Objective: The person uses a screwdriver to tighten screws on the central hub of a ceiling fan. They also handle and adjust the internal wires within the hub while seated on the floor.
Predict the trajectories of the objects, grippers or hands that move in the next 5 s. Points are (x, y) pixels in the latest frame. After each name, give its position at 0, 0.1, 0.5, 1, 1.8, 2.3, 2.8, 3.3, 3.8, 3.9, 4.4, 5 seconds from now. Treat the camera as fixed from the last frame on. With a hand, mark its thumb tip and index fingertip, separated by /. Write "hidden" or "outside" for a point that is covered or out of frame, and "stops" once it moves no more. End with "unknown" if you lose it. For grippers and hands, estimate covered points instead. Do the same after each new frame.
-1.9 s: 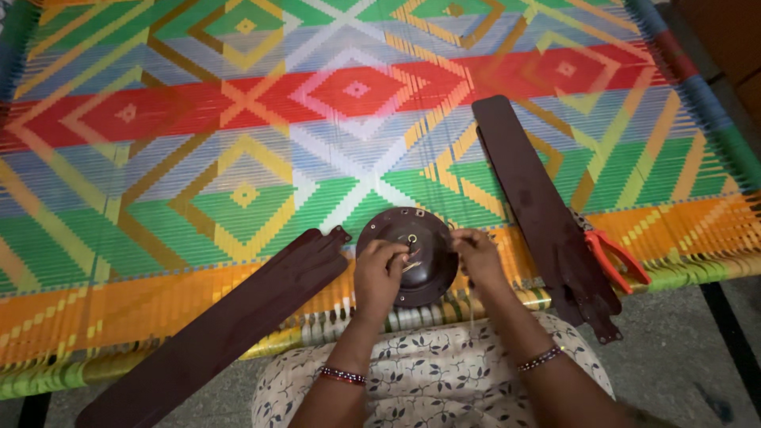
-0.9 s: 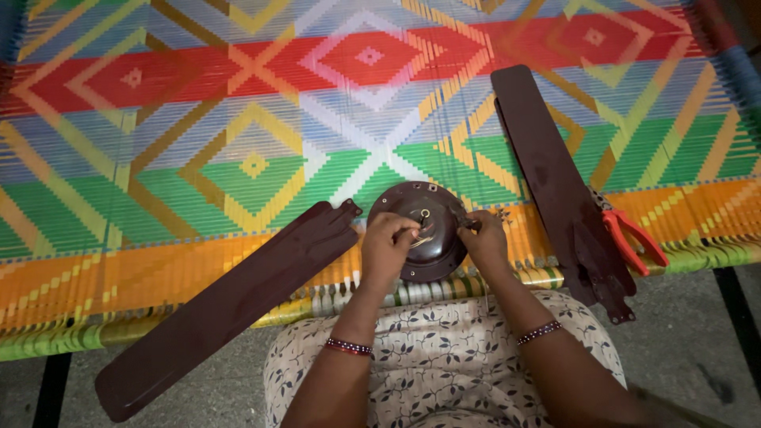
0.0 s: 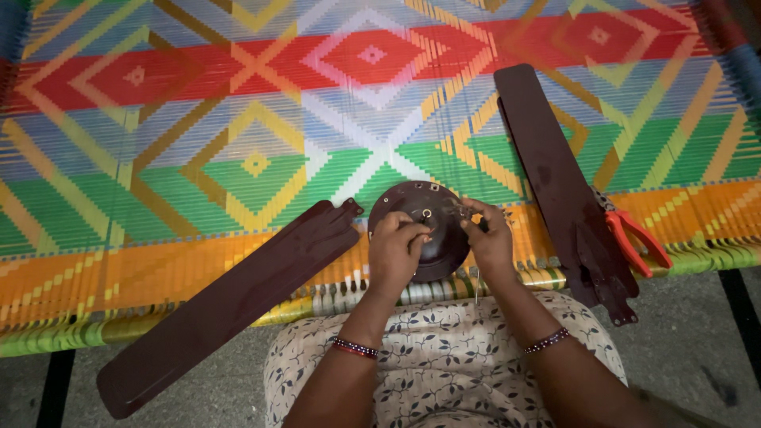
black-handled screwdriver: (478, 267) (479, 268) (479, 271) (478, 229) (453, 244) (456, 245) (469, 237) (460, 241) (462, 271) stops
small metal clamp: (459, 209) (458, 209) (454, 214) (454, 210) (440, 221) (437, 225) (451, 217) stops
right hand: (461, 223)/(465, 203) (461, 225)/(464, 206) (461, 229)/(463, 212) (470, 230)/(460, 208) (446, 239)/(443, 224) (442, 245)/(441, 221) (454, 234)/(458, 216) (446, 235)/(447, 225) (453, 232)/(456, 221) stops

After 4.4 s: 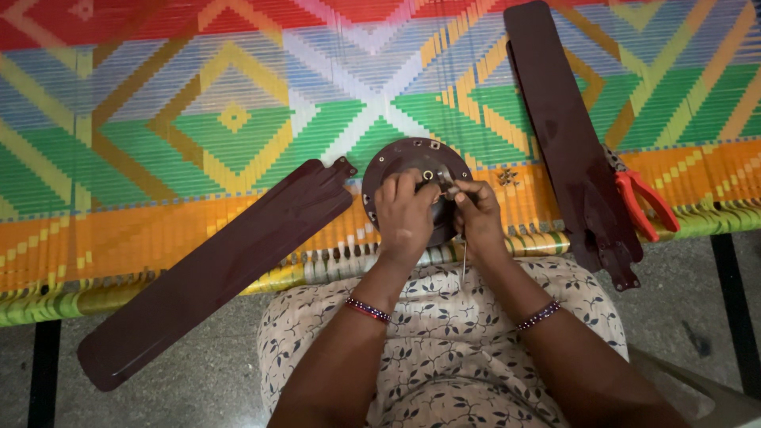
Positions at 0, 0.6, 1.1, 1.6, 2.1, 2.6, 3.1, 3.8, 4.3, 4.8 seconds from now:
black-handled screwdriver: (464, 235) (465, 237) (465, 236) (466, 237) (479, 205) (465, 205) (478, 206) stops
small metal clamp: (446, 181) (448, 179) (449, 178) (449, 178) (463, 184) (439, 176) (448, 177) (447, 176) (451, 177) (453, 181)
left hand: (426, 200)/(436, 191) (428, 200)/(437, 191) (428, 201)/(438, 192) (431, 198)/(438, 195) (454, 197)/(457, 196) (437, 201)/(425, 201) (441, 204)/(436, 189) (453, 202)/(443, 184) (422, 200)/(414, 184) (395, 181)/(390, 167)
right hand: (458, 194)/(459, 186) (458, 195)/(459, 186) (459, 195)/(460, 187) (455, 198)/(455, 190) (466, 204)/(474, 188) (459, 200)/(461, 189) (467, 201)/(474, 187) stops

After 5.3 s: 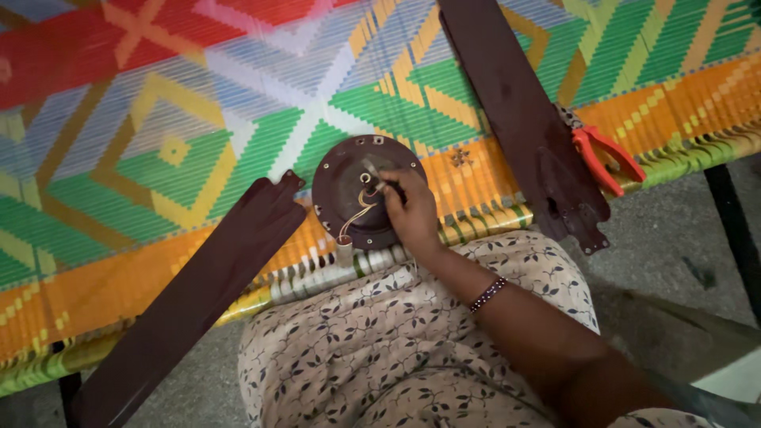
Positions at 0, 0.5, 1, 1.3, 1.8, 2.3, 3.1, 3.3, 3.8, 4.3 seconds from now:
black-handled screwdriver: (396, 193) (415, 231) (426, 226) (413, 230) (390, 204) (399, 221) (451, 163) (451, 161) (432, 152) (438, 157)
small metal clamp: (372, 170) (371, 183) (371, 183) (371, 183) (373, 190) (372, 189) (367, 191) (369, 191) (369, 192) (379, 187)
left hand: (287, 171)/(287, 160) (310, 206)/(299, 183) (328, 215)/(318, 185) (348, 203)/(346, 156) (363, 205)/(371, 169) (363, 205)/(368, 174) (369, 205)/(370, 177) (370, 206)/(370, 178) (370, 203)/(375, 170) (371, 203)/(373, 177)
right hand: (389, 188)/(386, 174) (405, 180)/(404, 160) (403, 186)/(402, 167) (389, 201)/(390, 181) (377, 205)/(385, 189) (376, 198)/(380, 186) (461, 142)/(477, 118) (472, 137)/(483, 126) (460, 140)/(464, 149) (450, 149)/(456, 150)

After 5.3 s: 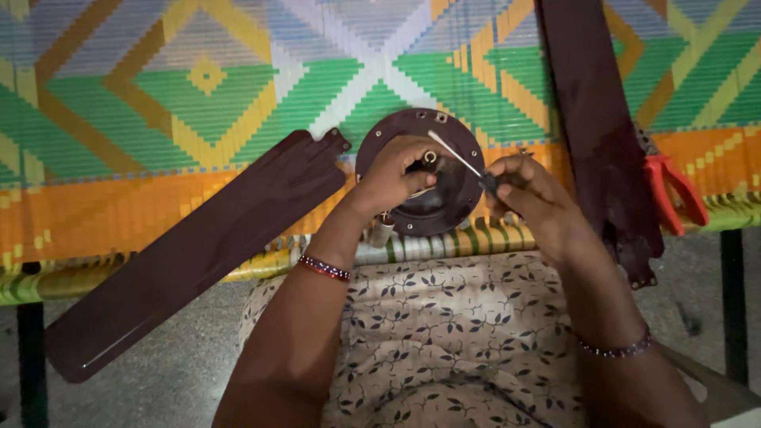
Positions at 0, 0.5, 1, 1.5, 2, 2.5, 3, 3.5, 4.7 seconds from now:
black-handled screwdriver: (480, 176) (478, 186) (465, 189) (469, 162) (454, 158) (455, 159) (458, 163) (462, 164) (467, 158)
right hand: (504, 181)/(488, 170) (497, 210)/(493, 189) (489, 217)/(477, 196) (459, 184)/(473, 153) (448, 172)/(461, 157) (446, 174)/(462, 160) (447, 176)/(463, 165) (449, 173)/(465, 164) (452, 173)/(473, 158)

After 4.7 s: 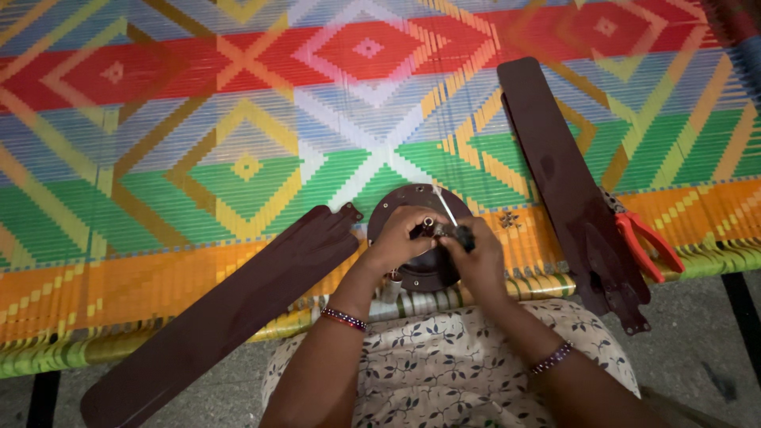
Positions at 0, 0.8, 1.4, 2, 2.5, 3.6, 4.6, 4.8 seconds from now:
black-handled screwdriver: (455, 226) (472, 260) (467, 263) (466, 262) (469, 256) stops
right hand: (444, 239)/(461, 225) (487, 287)/(487, 263) (486, 290)/(479, 266) (481, 292)/(478, 265) (500, 290)/(479, 254) (488, 285)/(483, 270) (493, 271)/(476, 249) (493, 267)/(479, 243)

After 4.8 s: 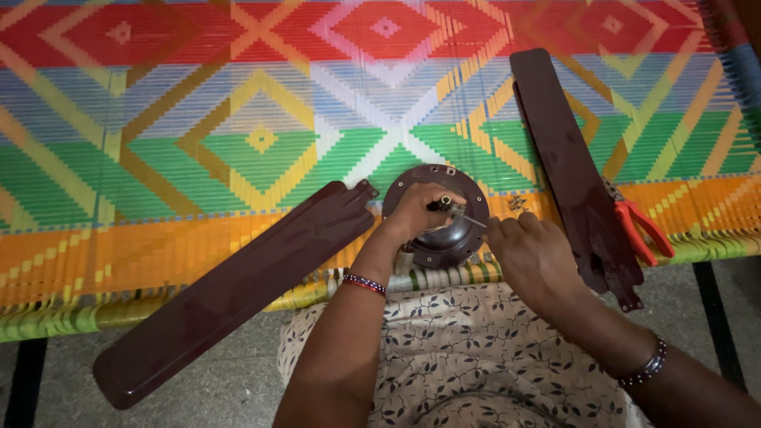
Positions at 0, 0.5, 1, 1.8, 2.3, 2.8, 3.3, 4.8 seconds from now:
right hand: (508, 241)/(496, 218) (499, 250)/(499, 243) (501, 249)/(502, 244) (487, 250)/(502, 249) (497, 245)/(500, 237) (502, 254)/(507, 236) (510, 259)/(499, 233) (508, 262)/(493, 237)

